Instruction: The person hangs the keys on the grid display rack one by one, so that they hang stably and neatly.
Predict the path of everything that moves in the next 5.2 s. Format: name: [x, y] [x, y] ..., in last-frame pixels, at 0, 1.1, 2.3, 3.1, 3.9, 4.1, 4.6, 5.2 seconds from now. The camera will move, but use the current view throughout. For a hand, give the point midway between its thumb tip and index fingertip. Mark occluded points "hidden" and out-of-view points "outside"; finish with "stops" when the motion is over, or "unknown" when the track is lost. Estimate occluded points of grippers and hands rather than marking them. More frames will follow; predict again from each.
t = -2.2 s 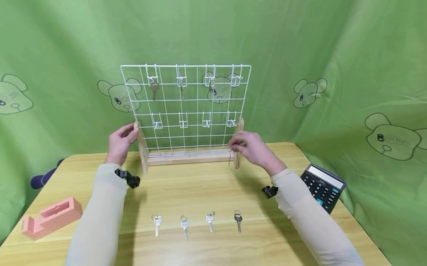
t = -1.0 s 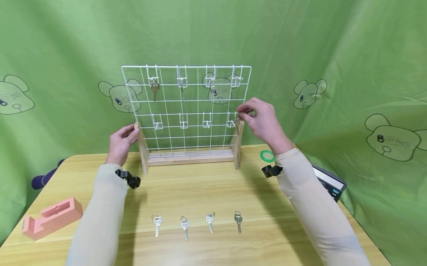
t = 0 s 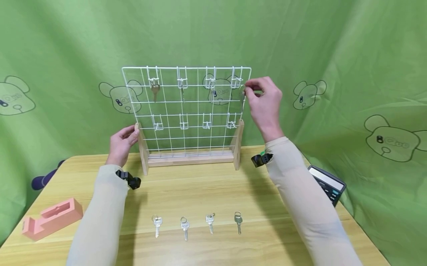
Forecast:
metal key with ring: [244, 98] [239, 88] [236, 90] stops
right hand: [256, 86] [254, 84] [244, 136] [219, 165] [197, 185] [188, 193] [174, 209] [164, 216]

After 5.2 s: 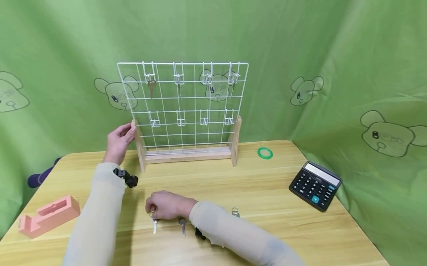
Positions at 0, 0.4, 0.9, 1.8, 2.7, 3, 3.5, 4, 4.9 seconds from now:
silver key with ring: [155, 222] [154, 224] [154, 219] [160, 202] [160, 185] [161, 180] [157, 168] [156, 157] [155, 137]
right hand: [162, 213] [165, 212] [165, 208] [167, 194] [168, 178] [168, 173] [165, 160] [166, 149] [166, 129]

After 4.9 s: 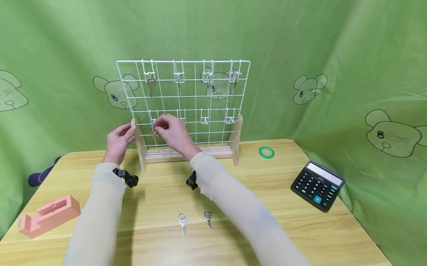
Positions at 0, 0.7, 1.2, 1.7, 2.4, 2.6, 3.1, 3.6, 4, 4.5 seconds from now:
right hand: [166, 128] [166, 126] [168, 128] [176, 136] [189, 159] [193, 166] [199, 185] [196, 199] [193, 208] [190, 212]

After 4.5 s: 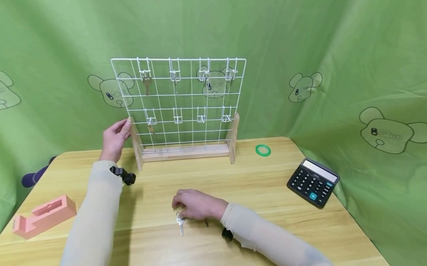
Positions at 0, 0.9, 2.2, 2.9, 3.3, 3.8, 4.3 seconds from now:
silver key with ring: [180, 223] [182, 223] [185, 202] [183, 176] [181, 164] [181, 149] [179, 138]
right hand: [187, 211] [191, 211] [194, 193] [193, 169] [192, 158] [192, 143] [190, 131]

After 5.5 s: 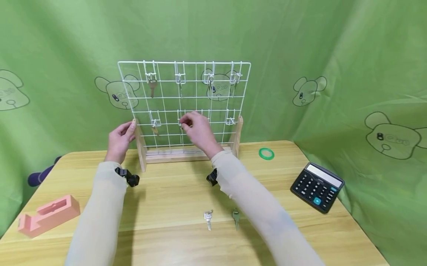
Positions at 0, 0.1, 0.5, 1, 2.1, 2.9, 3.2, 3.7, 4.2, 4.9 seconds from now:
right hand: [192, 125] [192, 124] [193, 125] [197, 128] [213, 164] [222, 199] [222, 205] [221, 209] [220, 211] [220, 204]

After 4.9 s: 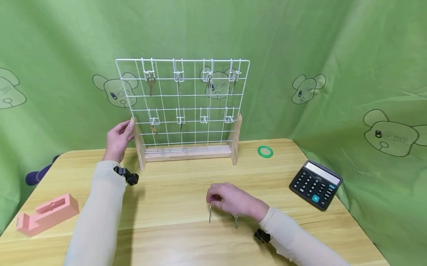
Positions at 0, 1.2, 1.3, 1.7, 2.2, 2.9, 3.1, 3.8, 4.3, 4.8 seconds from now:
silver key with small ring: [210, 211] [211, 183] [211, 181] [214, 169] [210, 162] [206, 149] [208, 147] [209, 135] [209, 131] [209, 131]
right hand: [220, 202] [222, 176] [222, 174] [223, 163] [221, 153] [217, 141] [218, 138] [220, 128] [220, 124] [219, 123]

